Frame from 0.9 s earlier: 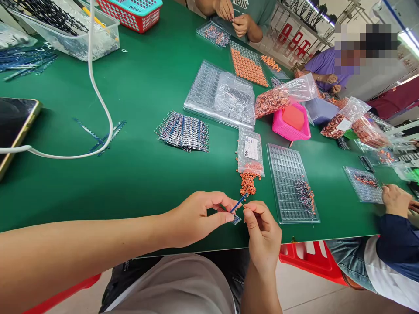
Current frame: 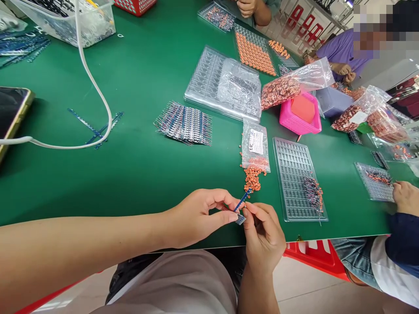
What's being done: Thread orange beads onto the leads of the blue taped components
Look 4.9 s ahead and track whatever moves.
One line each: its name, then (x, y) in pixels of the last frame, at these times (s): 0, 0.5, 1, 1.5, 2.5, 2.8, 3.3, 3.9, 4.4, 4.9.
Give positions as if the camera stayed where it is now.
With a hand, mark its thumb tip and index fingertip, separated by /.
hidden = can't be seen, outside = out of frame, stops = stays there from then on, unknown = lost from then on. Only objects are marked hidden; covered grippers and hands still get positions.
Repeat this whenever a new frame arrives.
right hand: (246, 212)/(245, 206) (246, 213)/(244, 209) (245, 213)/(245, 211) (244, 213)/(243, 212) (247, 217)/(247, 218) (248, 217)/(248, 219) (246, 218)/(247, 219) (245, 218)/(246, 218) (245, 219)/(245, 222) (245, 220)/(244, 222)

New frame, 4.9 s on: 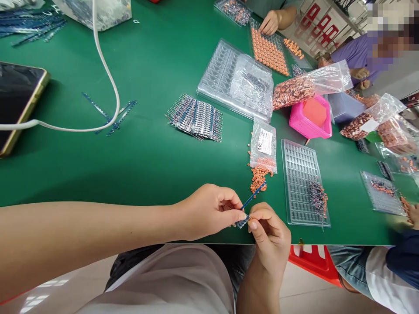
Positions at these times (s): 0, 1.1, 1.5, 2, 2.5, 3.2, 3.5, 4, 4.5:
blue taped component strip: (244, 211) (244, 214) (244, 216) (244, 216) (244, 212) (248, 207) (248, 208) (244, 213) (244, 198)
leaded component with orange bead: hidden hidden hidden hidden hidden (251, 212) (252, 214) (251, 215) (333, 190)
left hand: (248, 217)/(242, 220) (244, 219)/(238, 228) (242, 220)/(235, 230) (240, 219)/(234, 231) (243, 216)/(238, 226) (243, 213)/(246, 212) (242, 211)/(242, 218) (240, 210)/(236, 220) (244, 202)/(237, 208)
right hand: (250, 219)/(250, 222) (246, 224)/(247, 223) (244, 225)/(246, 224) (244, 225)/(245, 225) (246, 220)/(245, 221) (252, 216)/(251, 214) (251, 216)/(250, 214) (258, 218)/(251, 220) (336, 190)/(330, 189)

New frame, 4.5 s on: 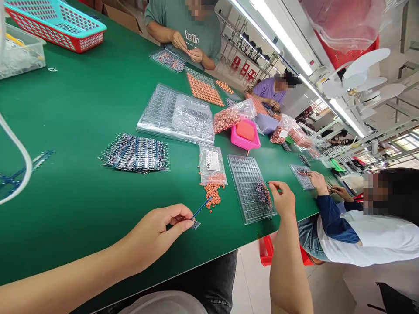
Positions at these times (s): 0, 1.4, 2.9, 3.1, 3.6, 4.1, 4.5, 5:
blue taped component strip: (196, 216) (196, 214) (202, 226) (202, 225) (202, 226) (198, 219) stops
left hand: (195, 219)/(192, 228) (194, 219)/(193, 224) (198, 231)/(196, 232) (198, 230)/(196, 232) (199, 232)/(196, 234) (199, 224)/(191, 225) stops
right hand: (270, 184)/(269, 184) (214, 211)/(211, 213) (207, 225)/(207, 227) (207, 225)/(206, 228) (208, 225)/(208, 228) (207, 227)/(201, 221) (208, 227)/(205, 225) (208, 227)/(205, 221)

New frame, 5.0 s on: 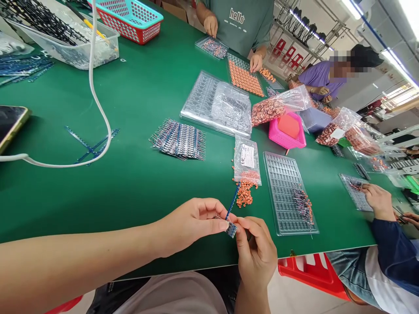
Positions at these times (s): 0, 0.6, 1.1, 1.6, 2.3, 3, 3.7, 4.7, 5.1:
blue taped component strip: (230, 220) (232, 227) (231, 225) (234, 230) (230, 222) stops
left hand: (234, 225)/(225, 224) (232, 233)/(226, 234) (230, 230)/(225, 234) (228, 232)/(228, 236) (229, 227)/(227, 230) (230, 226)/(227, 231) (229, 222)/(226, 225) (231, 225)/(227, 228) (231, 228)/(225, 231)
right hand: (239, 228)/(237, 222) (240, 226)/(238, 225) (239, 224)/(236, 221) (238, 225)/(235, 223) (238, 229)/(237, 226) (238, 227)/(237, 225) (237, 230)/(237, 230) (237, 231)/(236, 231) (236, 232)/(235, 233)

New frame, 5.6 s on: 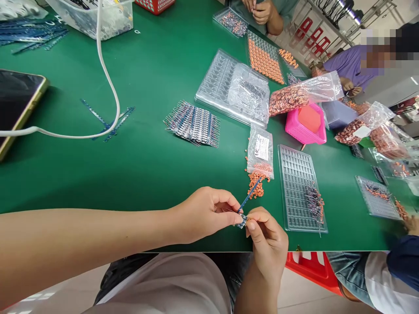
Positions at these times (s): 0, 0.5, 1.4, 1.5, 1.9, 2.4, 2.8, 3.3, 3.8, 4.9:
left hand: (244, 220)/(241, 219) (245, 219)/(240, 222) (244, 219)/(239, 227) (244, 219)/(239, 227) (242, 220)/(237, 229) (241, 222)/(237, 232) (241, 223)/(235, 233) (245, 217)/(239, 220) (241, 215)/(238, 219) (238, 213)/(231, 223)
right hand: (249, 221)/(246, 222) (248, 221)/(246, 222) (245, 224)/(244, 221) (245, 224)/(244, 222) (243, 223)/(242, 225) (242, 225)/(242, 226) (241, 226)/(241, 226) (249, 218)/(244, 217) (248, 220)/(243, 217) (255, 221)/(248, 222)

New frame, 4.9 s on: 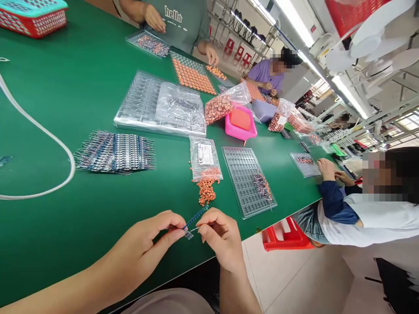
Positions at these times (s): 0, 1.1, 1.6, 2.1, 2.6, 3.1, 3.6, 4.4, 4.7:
blue taped component strip: (190, 227) (184, 210) stops
leaded component with orange bead: (197, 229) (271, 180) (257, 189) (255, 188) (270, 180) (270, 179) (265, 173) (263, 171) (258, 173)
left hand: (184, 227)/(182, 240) (183, 213)/(181, 221) stops
right hand: (200, 228)/(197, 231) (273, 181)/(272, 179) (255, 190)/(256, 191) (253, 188)/(254, 192) (269, 183)/(269, 185) (271, 180)/(268, 179) (267, 174)/(265, 175) (265, 169)/(264, 172) (260, 171)/(258, 174)

